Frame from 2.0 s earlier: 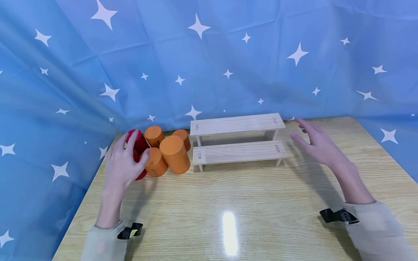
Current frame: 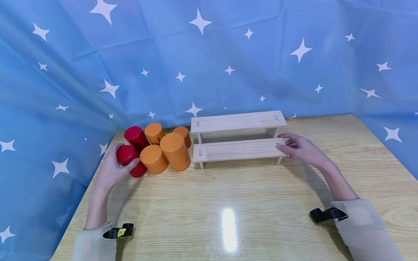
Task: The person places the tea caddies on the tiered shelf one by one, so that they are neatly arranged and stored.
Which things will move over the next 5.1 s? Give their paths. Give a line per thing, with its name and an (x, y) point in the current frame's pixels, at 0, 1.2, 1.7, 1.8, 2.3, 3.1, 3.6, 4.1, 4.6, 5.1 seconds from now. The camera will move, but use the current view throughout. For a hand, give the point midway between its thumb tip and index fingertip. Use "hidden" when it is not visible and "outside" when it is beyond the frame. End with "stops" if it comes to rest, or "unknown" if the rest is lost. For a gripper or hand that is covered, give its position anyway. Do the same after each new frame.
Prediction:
large red tea caddy: (131, 161) (123, 154) (119, 146) (119, 145) (126, 143) (148, 136) (175, 132) (196, 132) (212, 136) (227, 138)
left hand: (135, 154) (125, 149) (121, 142) (122, 141) (128, 137) (151, 130) (179, 126) (201, 125) (220, 128) (235, 130)

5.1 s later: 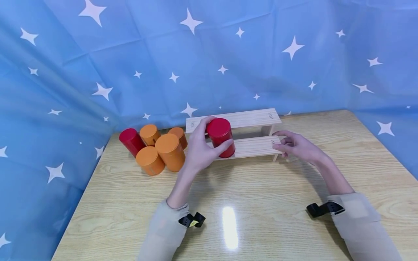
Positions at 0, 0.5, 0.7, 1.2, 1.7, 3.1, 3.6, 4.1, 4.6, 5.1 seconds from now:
large red tea caddy: (221, 138) (235, 138) (240, 138) (250, 137) (257, 135) (261, 133) stops
left hand: (229, 130) (244, 130) (249, 130) (260, 129) (266, 126) (270, 124) (269, 120) (265, 115) (256, 117) (249, 118)

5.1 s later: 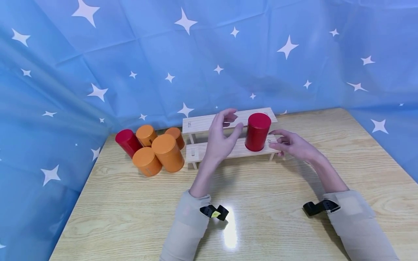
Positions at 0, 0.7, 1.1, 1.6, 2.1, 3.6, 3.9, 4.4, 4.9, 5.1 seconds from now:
short wide orange tea caddy: (147, 162) (147, 162) (147, 162) (147, 162) (147, 162) (147, 161) (147, 161) (142, 156) (130, 148) (126, 146)
left hand: (245, 117) (231, 122) (215, 122) (196, 127) (164, 135) (152, 157) (153, 157) (146, 151) (135, 143) (129, 139)

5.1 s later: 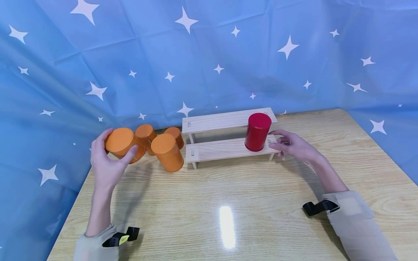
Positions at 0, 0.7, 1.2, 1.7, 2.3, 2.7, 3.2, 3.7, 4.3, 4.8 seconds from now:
short wide orange tea caddy: (125, 146) (121, 140) (141, 138) (164, 136) (188, 133) (205, 133) (220, 135) (227, 139) (231, 140) (231, 140)
left hand: (128, 139) (124, 134) (146, 132) (171, 130) (195, 126) (213, 126) (228, 128) (235, 133) (239, 135) (239, 135)

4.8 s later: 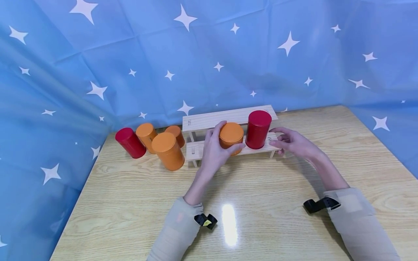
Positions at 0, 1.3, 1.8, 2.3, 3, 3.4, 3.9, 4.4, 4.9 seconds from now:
tall wide orange tea caddy: (168, 152) (168, 152) (168, 152) (168, 152) (168, 152) (168, 151) (168, 151) (164, 145) (170, 143)
left hand: (239, 133) (219, 124) (204, 126) (191, 128) (175, 137) (174, 141) (173, 143) (169, 137) (175, 135)

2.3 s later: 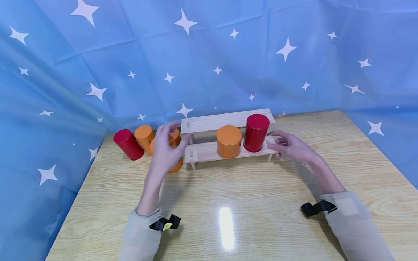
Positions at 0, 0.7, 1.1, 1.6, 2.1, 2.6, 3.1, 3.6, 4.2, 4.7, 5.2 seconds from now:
tall wide orange tea caddy: (168, 154) (168, 154) (167, 153) (167, 153) (163, 147) (169, 146) (179, 148) (186, 147) (195, 142) (198, 139) (198, 139)
left hand: (190, 130) (174, 139) (173, 143) (171, 145) (168, 139) (174, 137) (185, 139) (192, 137) (201, 131) (203, 129) (203, 128)

